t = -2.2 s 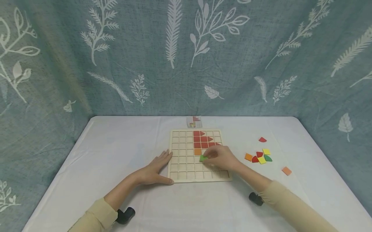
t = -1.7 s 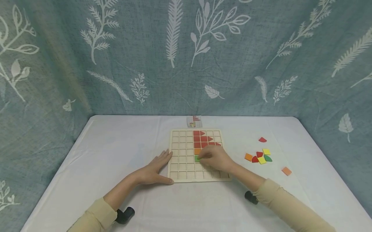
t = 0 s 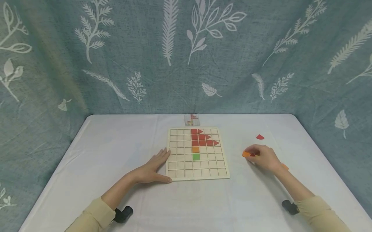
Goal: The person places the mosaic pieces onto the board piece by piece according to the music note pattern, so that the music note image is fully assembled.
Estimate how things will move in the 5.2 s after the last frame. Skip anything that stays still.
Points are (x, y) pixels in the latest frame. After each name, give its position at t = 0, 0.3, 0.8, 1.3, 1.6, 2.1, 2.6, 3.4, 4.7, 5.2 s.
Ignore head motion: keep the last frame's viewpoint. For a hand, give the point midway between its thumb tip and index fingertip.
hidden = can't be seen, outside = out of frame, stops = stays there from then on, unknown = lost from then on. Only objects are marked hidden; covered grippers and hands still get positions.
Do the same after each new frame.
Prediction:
orange square tile: (246, 155) (239, 154) (214, 161) (198, 164) stops
red quarter-circle tile: (257, 152) (257, 152) (257, 152) (257, 152) (257, 152) (257, 152) (256, 151) (255, 150) (212, 157) (201, 167)
right hand: (237, 153) (231, 153) (206, 160) (191, 164) (190, 165) (198, 161) (234, 156) (245, 150) (202, 158) (192, 165)

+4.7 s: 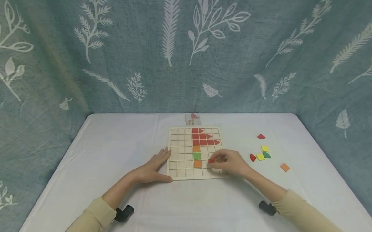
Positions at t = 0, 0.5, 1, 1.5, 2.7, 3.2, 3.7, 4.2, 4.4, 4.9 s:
red quarter-circle tile: (212, 160) (200, 170) (199, 172) stops
yellow square tile: (260, 157) (260, 157) (260, 157) (260, 157) (260, 159) (253, 156) (219, 159) (193, 164) (190, 164) (188, 164)
right hand: (202, 162) (191, 168) (192, 170) (192, 169) (250, 158) (245, 155) (212, 158) (187, 164) (183, 164) (182, 164)

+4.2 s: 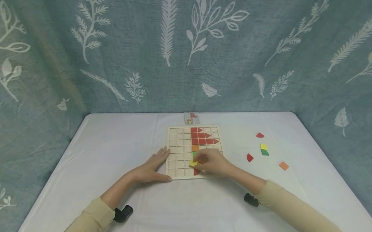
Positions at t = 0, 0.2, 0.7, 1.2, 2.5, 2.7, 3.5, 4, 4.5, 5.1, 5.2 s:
yellow square tile: (264, 147) (264, 147) (264, 147) (264, 147) (264, 147) (264, 149) (262, 146) (248, 145) (214, 156) (190, 173) (189, 173)
right hand: (187, 163) (183, 164) (182, 164) (200, 158) (255, 147) (256, 146) (252, 144) (239, 144) (206, 155) (182, 174) (182, 174)

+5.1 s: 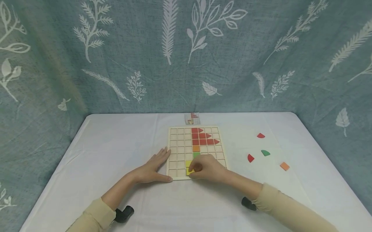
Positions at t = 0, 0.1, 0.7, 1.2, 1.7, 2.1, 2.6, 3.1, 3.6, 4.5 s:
orange square tile: (284, 166) (284, 166) (284, 166) (284, 166) (285, 167) (285, 167) (262, 162) (227, 161) (195, 166) (181, 166)
right hand: (183, 172) (182, 172) (185, 167) (218, 159) (263, 160) (273, 165) (251, 160) (218, 159) (187, 165) (175, 164)

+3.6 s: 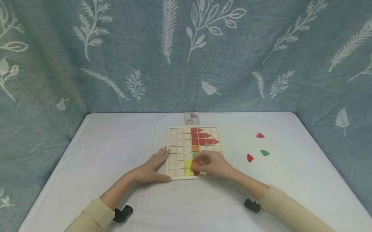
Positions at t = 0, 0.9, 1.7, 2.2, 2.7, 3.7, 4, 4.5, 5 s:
orange square tile: (195, 165) (180, 165) stops
dark green quarter-circle tile: (265, 153) (265, 153) (263, 151) (263, 150) (260, 149) (255, 156) (247, 154) (211, 157) (182, 172)
right hand: (186, 164) (175, 163) (247, 155) (254, 149) (250, 148) (247, 156) (239, 153) (205, 158) (177, 172)

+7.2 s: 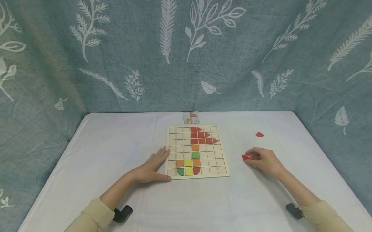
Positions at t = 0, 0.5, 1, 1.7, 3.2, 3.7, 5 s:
red quarter-circle tile: (245, 157) (244, 157) (222, 152) (190, 156) stops
red quarter-circle tile: (260, 135) (260, 135) (260, 135) (260, 135) (260, 135) (260, 134) (244, 133)
right hand: (237, 157) (234, 157) (212, 153) (180, 157) (227, 138) (252, 134) (237, 134)

